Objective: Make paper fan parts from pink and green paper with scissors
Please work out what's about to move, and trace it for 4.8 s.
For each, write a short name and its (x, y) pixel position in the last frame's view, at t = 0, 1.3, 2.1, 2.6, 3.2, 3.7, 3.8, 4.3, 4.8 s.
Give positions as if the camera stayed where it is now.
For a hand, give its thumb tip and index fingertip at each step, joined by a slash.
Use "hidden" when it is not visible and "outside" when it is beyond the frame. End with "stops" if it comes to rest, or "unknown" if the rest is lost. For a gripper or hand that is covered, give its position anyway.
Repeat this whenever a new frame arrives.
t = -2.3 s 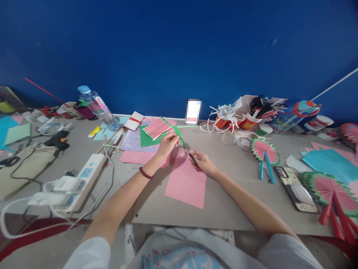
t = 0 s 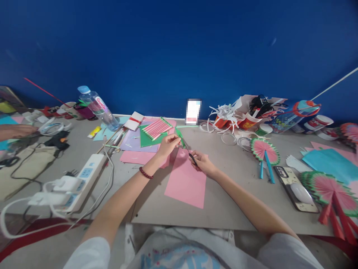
black-handled scissors: (191, 154) (191, 154) (191, 155) (191, 154) (191, 155) (192, 150) (195, 149) (201, 143) (201, 139)
green paper strip: (182, 140) (183, 142) (183, 143) (184, 144) (184, 146) (184, 149) (185, 147) stops
pink paper sheet: (187, 180) (187, 180) (187, 180) (187, 180) (187, 180) (187, 180) (187, 180) (187, 180) (191, 166)
left hand: (181, 139)/(179, 145) (184, 141)/(182, 146) (180, 138)/(178, 144) (183, 140)/(181, 145) (183, 140)/(181, 143) (181, 144)/(179, 148) (181, 145)/(180, 149) (181, 146)/(180, 149) (184, 151)/(184, 153)
right hand: (188, 157)/(192, 159) (188, 156)/(192, 158) (188, 157)/(191, 159) (188, 156)/(192, 159) (188, 157)/(191, 159) (190, 154)/(193, 156) (191, 153)/(195, 154) (199, 146)/(202, 148) (204, 143)/(204, 141)

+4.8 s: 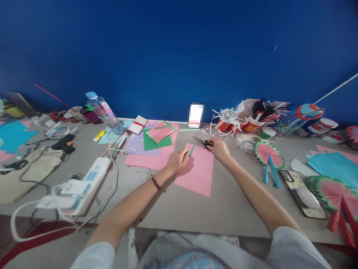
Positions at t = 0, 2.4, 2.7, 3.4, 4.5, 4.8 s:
green paper strip: (191, 151) (178, 134) (178, 136) (177, 133) (176, 130) (176, 130)
left hand: (188, 155)/(188, 156) (179, 129)/(179, 132) (178, 127)/(179, 129) (177, 125)/(176, 126) (161, 126)/(160, 128) (172, 131)/(173, 132)
right hand: (207, 146)/(208, 145) (200, 179)/(198, 161) stops

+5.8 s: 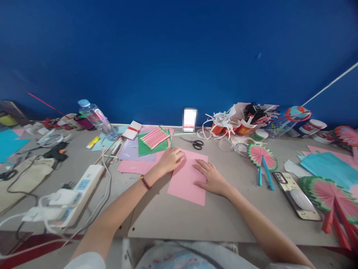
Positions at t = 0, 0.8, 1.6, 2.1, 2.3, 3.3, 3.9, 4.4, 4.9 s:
pink paper sheet: (189, 176) (198, 174) (185, 164) (192, 166) (192, 166) (195, 166) stops
left hand: (182, 157)/(184, 156) (186, 183)/(188, 171) (188, 185)/(188, 174) (187, 182)/(191, 172) stops
right hand: (195, 183)/(192, 166) (207, 140)/(203, 139) (187, 203)/(174, 195) (209, 180)/(206, 177) (205, 163)/(201, 162) (202, 138)/(201, 137) (206, 141)/(203, 139) (224, 150)/(221, 147) (219, 150)/(217, 149)

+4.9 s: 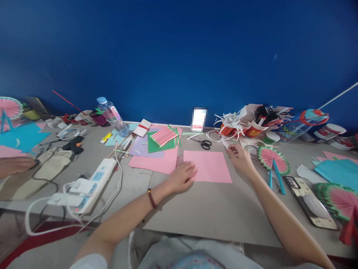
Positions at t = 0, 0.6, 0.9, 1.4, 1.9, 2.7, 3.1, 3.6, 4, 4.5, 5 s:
pink paper sheet: (206, 166) (206, 166) (207, 166) (207, 166) (207, 166) (207, 166) (207, 166) (207, 166) (207, 166) (157, 145) (169, 147)
white double-sided tape roll: (231, 148) (233, 145) (222, 147) (198, 164) (202, 164) (208, 171) (210, 183) (209, 192) (210, 193) (208, 188) (209, 188)
left hand: (194, 179)/(199, 171) (194, 179)/(198, 170) (194, 175)/(198, 162) (195, 175)/(197, 161) (195, 176)/(197, 171) (189, 165)/(187, 159) (185, 180)/(188, 172) (193, 200)/(197, 192) (197, 198)/(201, 194) (161, 159)/(156, 142) (170, 158)/(172, 163)
right hand: (229, 150)/(227, 149) (233, 149)/(230, 149) (220, 155)/(220, 154) (198, 174)/(197, 173) (200, 174)/(199, 173) (202, 170)/(201, 171) (205, 180)/(205, 182) (197, 181)/(199, 182) (202, 181)/(200, 182) (204, 172)/(204, 175) (210, 173)/(210, 176)

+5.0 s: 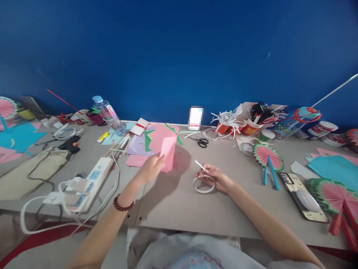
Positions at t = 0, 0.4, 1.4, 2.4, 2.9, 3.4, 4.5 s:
pink paper sheet: (165, 145) (221, 178) (191, 167) (192, 154) (197, 152) (199, 158) (203, 161)
white double-sided tape roll: (204, 184) (229, 220) (220, 192) (229, 193) (225, 191) (225, 182) (204, 176)
left hand: (166, 156)/(168, 161) (218, 176)/(220, 185) (179, 164)/(190, 162) (198, 166)/(206, 155) (195, 167)/(212, 159) (209, 178)/(218, 179) (183, 180)/(189, 174)
right hand: (205, 170)/(205, 173) (241, 200)/(235, 198) (238, 178)/(235, 179) (236, 177)/(235, 180) (232, 175)/(231, 178) (222, 166)/(219, 168) (191, 164)/(193, 166)

